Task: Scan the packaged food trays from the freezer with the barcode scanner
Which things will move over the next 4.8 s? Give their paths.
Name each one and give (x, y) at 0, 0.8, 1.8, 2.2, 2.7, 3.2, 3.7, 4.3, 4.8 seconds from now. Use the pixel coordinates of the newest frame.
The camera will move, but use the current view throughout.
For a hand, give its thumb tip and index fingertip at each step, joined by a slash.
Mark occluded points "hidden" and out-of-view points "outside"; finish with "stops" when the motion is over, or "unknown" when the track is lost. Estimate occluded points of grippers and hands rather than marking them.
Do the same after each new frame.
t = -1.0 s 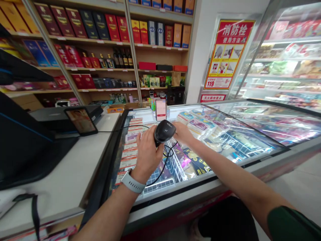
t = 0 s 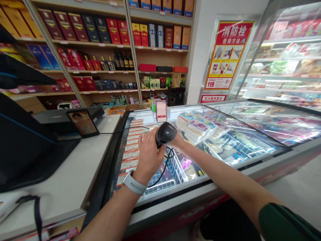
black barcode scanner: (166, 134) (165, 134) (166, 135) (164, 135) (171, 133) (218, 164) (236, 173) (237, 150) (187, 154)
purple-label food tray: hidden (176, 120) (205, 112) (213, 120) (221, 127) stops
purple-label food tray: (198, 126) (198, 126) (198, 126) (198, 126) (198, 126) (198, 126) (198, 126) (175, 129) (159, 141)
left hand: (162, 144)/(160, 129) (162, 145)/(160, 130) (163, 144)/(160, 130) (163, 143)/(160, 130) (171, 144)/(165, 128) (200, 171)/(200, 147) (207, 137)/(205, 122) (172, 121)/(171, 130) (158, 130)/(160, 133)
right hand: (160, 136)/(158, 129) (178, 127)/(186, 111) (206, 119)/(209, 113) (212, 123)/(212, 122) (181, 153)/(177, 142) (217, 161)/(210, 156) (234, 168)/(224, 164) (228, 158)/(223, 154) (195, 164)/(196, 162)

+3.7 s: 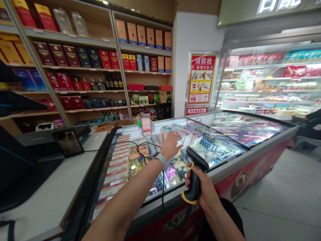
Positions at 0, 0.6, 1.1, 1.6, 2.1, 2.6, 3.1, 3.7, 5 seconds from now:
black barcode scanner: (196, 171) (195, 152) (163, 161) (157, 158) (153, 160) (147, 153) (147, 156) (147, 159) (153, 154)
purple-label food tray: (180, 138) (155, 140) (140, 152) (136, 151) (134, 151) (129, 148) (130, 148) (92, 159) (88, 160)
left hand: (181, 145)/(179, 133) (150, 134)/(152, 142) (139, 143)/(142, 145) (134, 142)/(138, 143) (133, 142)/(136, 142) (127, 140)/(131, 137) (127, 140)/(130, 138) (89, 150)/(88, 155) (160, 143)/(162, 132)
right hand: (193, 166)/(190, 165) (188, 159)/(188, 157) (169, 168)/(169, 167) (164, 158)/(160, 154) (162, 163)/(157, 158) (154, 159)/(151, 155) (155, 160)/(152, 157) (157, 161)/(152, 157) (160, 155)/(157, 152)

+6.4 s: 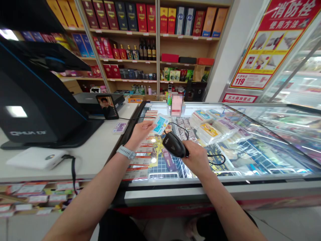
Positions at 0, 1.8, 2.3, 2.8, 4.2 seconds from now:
blue-label food tray: (160, 125) hidden (118, 125) stops
yellow-label food tray: (209, 130) (209, 130) (209, 130) (209, 130) (156, 126)
right hand: (183, 152)/(179, 145) (186, 152)/(181, 145) (186, 152)/(181, 145) (189, 148)/(185, 143) (184, 152)/(180, 147)

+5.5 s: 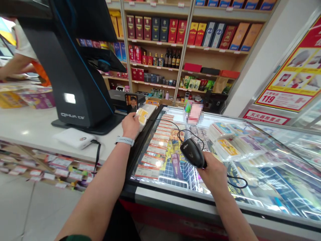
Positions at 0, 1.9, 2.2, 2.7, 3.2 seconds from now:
black barcode scanner: (193, 153) (201, 153) (193, 154) stops
yellow-label food tray: (228, 147) hidden (178, 132) (175, 134) (171, 132)
right hand: (201, 163)/(198, 157) (210, 160)/(207, 153) (203, 164)/(198, 156) stops

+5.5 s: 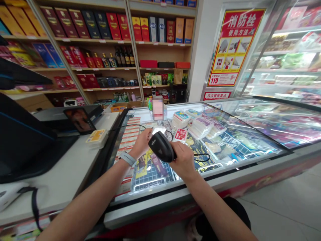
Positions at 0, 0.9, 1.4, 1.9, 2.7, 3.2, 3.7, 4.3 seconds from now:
black barcode scanner: (162, 147) (158, 152) (158, 152) (158, 153) (158, 150) (164, 146) (163, 146) (159, 149)
purple-label food tray: hidden (143, 137) (144, 137) (95, 127) (106, 124) (95, 133) stops
red-label food tray: (181, 135) (181, 135) (181, 135) (181, 135) (181, 135) hidden hidden (143, 134)
right hand: (171, 152)/(167, 146) (166, 158)/(163, 152) (167, 158)/(163, 153) (167, 158)/(163, 153) (168, 156)/(164, 151) (173, 150)/(170, 144) (171, 152)/(168, 146) (165, 157)/(164, 153)

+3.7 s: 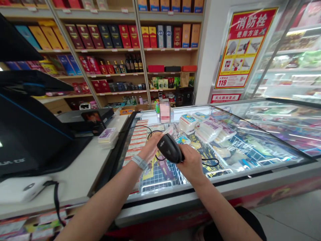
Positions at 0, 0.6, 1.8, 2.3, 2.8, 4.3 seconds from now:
red-label food tray: hidden (151, 136) (106, 133) (103, 134) (103, 134) hidden
blue-and-yellow-label food tray: (183, 140) (183, 140) (183, 140) (183, 140) (175, 130) (114, 125)
right hand: (178, 155)/(175, 149) (172, 159)/(171, 155) (174, 159)/(171, 153) (175, 158)/(172, 152) (176, 155)/(175, 151) (174, 159)/(171, 155)

